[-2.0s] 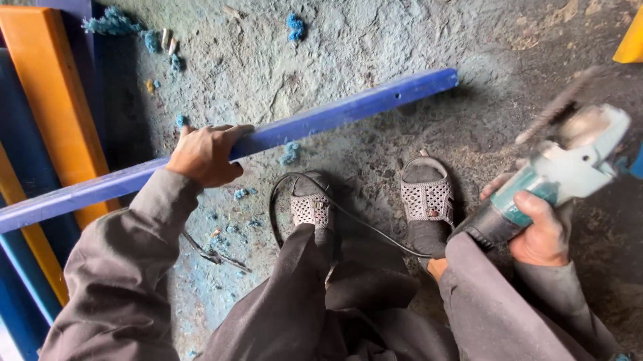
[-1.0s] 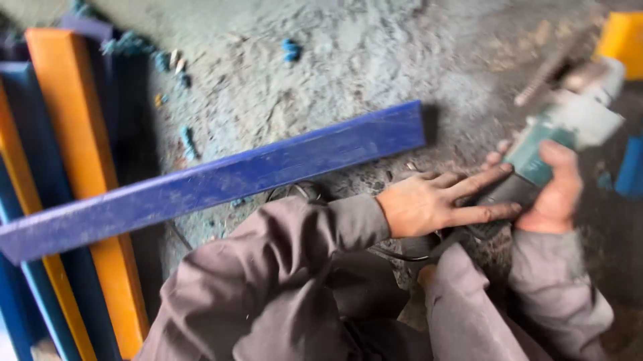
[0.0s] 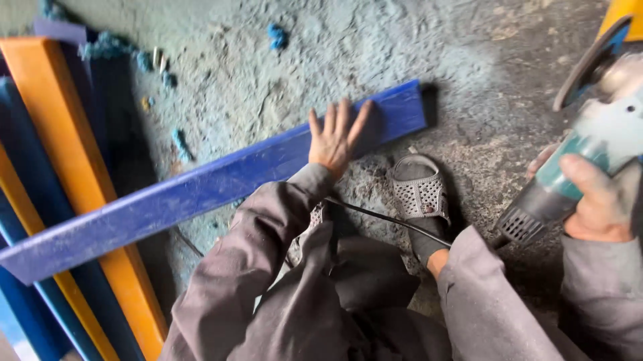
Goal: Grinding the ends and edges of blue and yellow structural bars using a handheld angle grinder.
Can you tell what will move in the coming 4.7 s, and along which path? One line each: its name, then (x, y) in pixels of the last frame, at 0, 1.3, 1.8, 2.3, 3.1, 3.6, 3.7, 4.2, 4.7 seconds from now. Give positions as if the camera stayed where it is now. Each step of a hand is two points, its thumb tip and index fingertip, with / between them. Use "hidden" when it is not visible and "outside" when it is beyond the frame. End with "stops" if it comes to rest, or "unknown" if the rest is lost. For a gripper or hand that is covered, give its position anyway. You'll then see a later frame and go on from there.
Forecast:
long dark blue bar: (226, 180) (331, 192) (326, 193) (314, 201) (318, 201) (326, 207) (328, 206) (321, 210) (319, 156)
teal and grey angle grinder: (593, 150) (466, 166) (462, 162) (461, 166) (464, 182) (483, 167) (484, 160) (469, 163) (550, 123)
left hand: (345, 142)/(367, 101) (299, 239)/(325, 169) (294, 241)/(320, 174) (285, 253)/(311, 187) (292, 250)/(316, 187) (296, 255)/(324, 190) (296, 256)/(325, 190) (295, 256)/(320, 189) (354, 153)/(368, 101)
right hand: (572, 162)/(568, 142) (471, 189)/(450, 181) (458, 190)/(436, 165) (457, 189)/(439, 164) (472, 209)/(441, 197) (473, 193)/(453, 160) (478, 188)/(455, 156) (463, 187)/(441, 166) (532, 136)/(512, 112)

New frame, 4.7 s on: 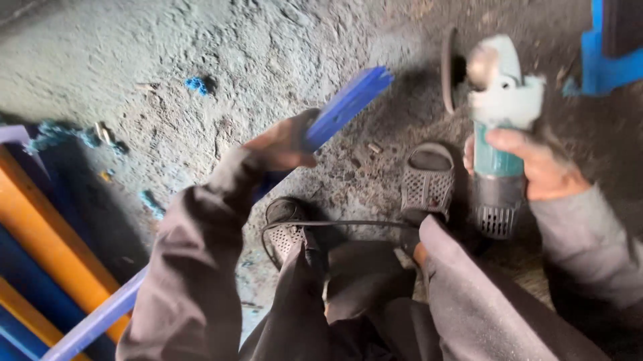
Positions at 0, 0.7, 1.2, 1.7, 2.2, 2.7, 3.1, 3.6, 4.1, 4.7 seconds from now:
long dark blue bar: (261, 188) (308, 180) (259, 169) (250, 164) (255, 164) (254, 166) (261, 163) (253, 167) (253, 173) (259, 158)
teal and grey angle grinder: (500, 130) (524, 119) (499, 113) (388, 127) (308, 155) (451, 79) (536, 21) (321, 145) (355, 137) (537, 21)
left hand: (317, 166)/(329, 111) (259, 233)/(249, 209) (236, 197)/(229, 185) (250, 170)/(239, 166) (253, 170)/(242, 165) (253, 176)/(242, 163) (257, 176)/(243, 170) (251, 176)/(241, 166) (247, 182)/(239, 169) (253, 170)/(239, 166)
right hand: (483, 145)/(466, 120) (512, 133)/(504, 107) (481, 144)/(483, 110) (385, 158)/(417, 113) (314, 185)/(326, 146) (437, 113)/(468, 70) (515, 56)/(562, 21) (324, 172)/(337, 128) (356, 172)/(369, 130) (511, 54)/(552, 10)

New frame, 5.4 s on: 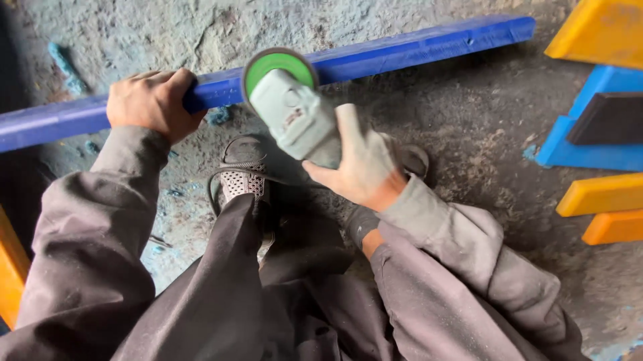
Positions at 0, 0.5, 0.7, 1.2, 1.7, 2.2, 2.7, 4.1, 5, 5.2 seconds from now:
long dark blue bar: (216, 89) (226, 89) (226, 88) (219, 79) (84, 96) (59, 95) (92, 93) (101, 99) outside outside
teal and grey angle grinder: (299, 120) (431, 106) (503, 99) (516, 130) (362, 126) (121, 133) (290, 128) (391, 137) (452, 169) (452, 171)
left hand: (204, 100)/(185, 90) (189, 104)/(168, 98) (186, 104)/(166, 93) (220, 82)/(200, 69) (29, 103)/outside (14, 101)/outside (17, 98)/outside (22, 116)/outside (242, 29)/(226, 10) outside
right hand: (307, 160)/(339, 113) (410, 143)/(457, 113) (471, 120)/(516, 96) (486, 152)/(530, 122) (345, 161)/(382, 134) (138, 172)/(143, 116) (282, 170)/(309, 126) (367, 164)/(402, 141) (428, 189)/(455, 166) (428, 188)/(460, 161)

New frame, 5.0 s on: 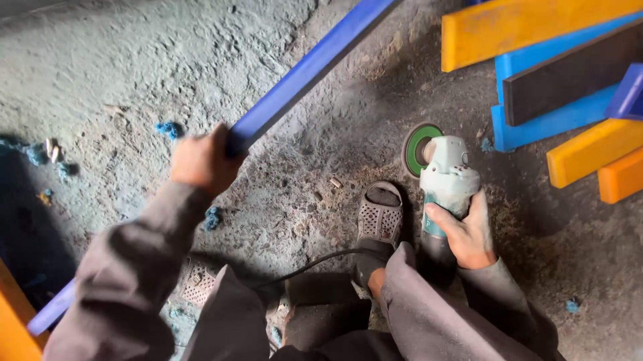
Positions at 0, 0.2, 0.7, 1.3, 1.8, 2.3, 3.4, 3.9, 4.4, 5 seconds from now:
long dark blue bar: (251, 125) (252, 107) (292, 104) (249, 144) (212, 183) (212, 182) (208, 172) (204, 190) stops
teal and grey angle grinder: (445, 186) (444, 188) (418, 161) (297, 137) (190, 232) (284, 151) (214, 198) (227, 208) (137, 280) (167, 258)
left hand: (245, 148)/(232, 141) (291, 90)/(282, 74) (161, 230)/(144, 218) (152, 243)/(137, 236) (147, 258)/(127, 248) (138, 265)/(118, 256) (140, 270)/(122, 253) (148, 264)/(127, 255) (146, 260)/(125, 253) (148, 265)/(128, 252)
right hand: (431, 210)/(448, 182) (429, 209)/(449, 177) (402, 189)/(427, 149) (298, 173)/(320, 135) (210, 252)/(202, 212) (289, 184)/(296, 147) (229, 228)/(227, 189) (246, 236)/(235, 197) (166, 294)/(146, 261) (187, 279)/(174, 241)

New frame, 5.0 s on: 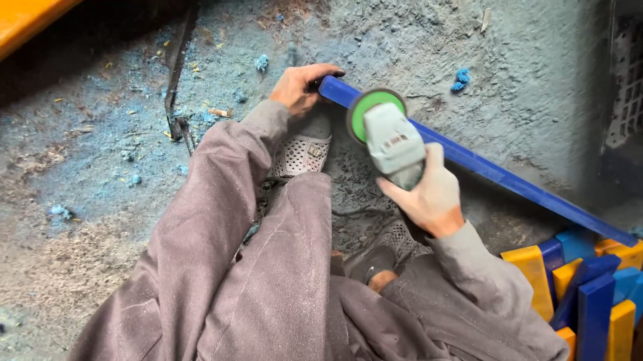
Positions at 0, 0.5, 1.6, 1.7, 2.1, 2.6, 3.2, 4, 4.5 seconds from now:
long dark blue bar: (462, 156) (472, 172) (600, 235) (599, 230) outside (528, 176) (359, 123) (399, 202) (413, 216)
teal and grey angle grinder: (394, 145) (441, 170) (502, 326) (503, 327) (501, 321) (501, 326) (514, 329) (494, 324) (482, 309)
left hand: (319, 88)/(340, 67) (315, 88)/(344, 69) (539, 215)/(565, 196) (540, 211)/(561, 195) outside unknown
right hand: (382, 178)/(421, 152) (414, 201)/(456, 184) (491, 333)/(500, 325) (492, 333)/(500, 325) (494, 326)/(506, 317) (495, 328)/(507, 318) (510, 333)/(522, 318) (493, 341)/(488, 306) (492, 331)/(473, 290)

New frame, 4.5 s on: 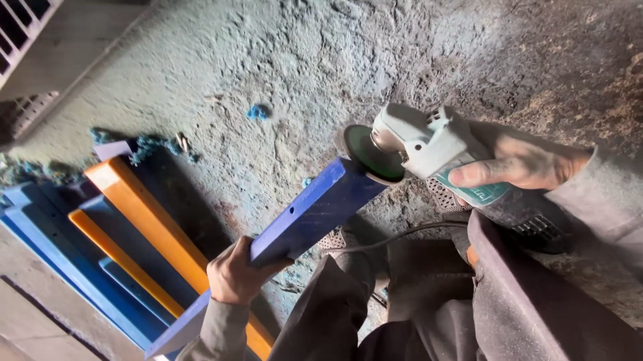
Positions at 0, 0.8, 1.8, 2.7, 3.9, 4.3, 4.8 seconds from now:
long dark blue bar: (276, 241) (268, 242) (269, 197) (235, 224) (244, 216) (237, 220) (229, 228)
teal and grey angle grinder: (447, 165) (448, 160) (519, 147) (269, 238) (437, 86) (345, 156) (257, 236)
left hand: (291, 258)/(254, 249) (279, 262)/(244, 265) (330, 149)/(316, 128) (232, 234)/(220, 234) (232, 239)/(218, 241) (225, 237)/(215, 238) (231, 233)/(219, 232)
right hand: (464, 182)/(432, 152) (453, 177)/(419, 154) (518, 183)/(494, 147) (291, 270)/(285, 225) (423, 120)/(446, 75) (349, 196)/(364, 152) (276, 264)/(265, 225)

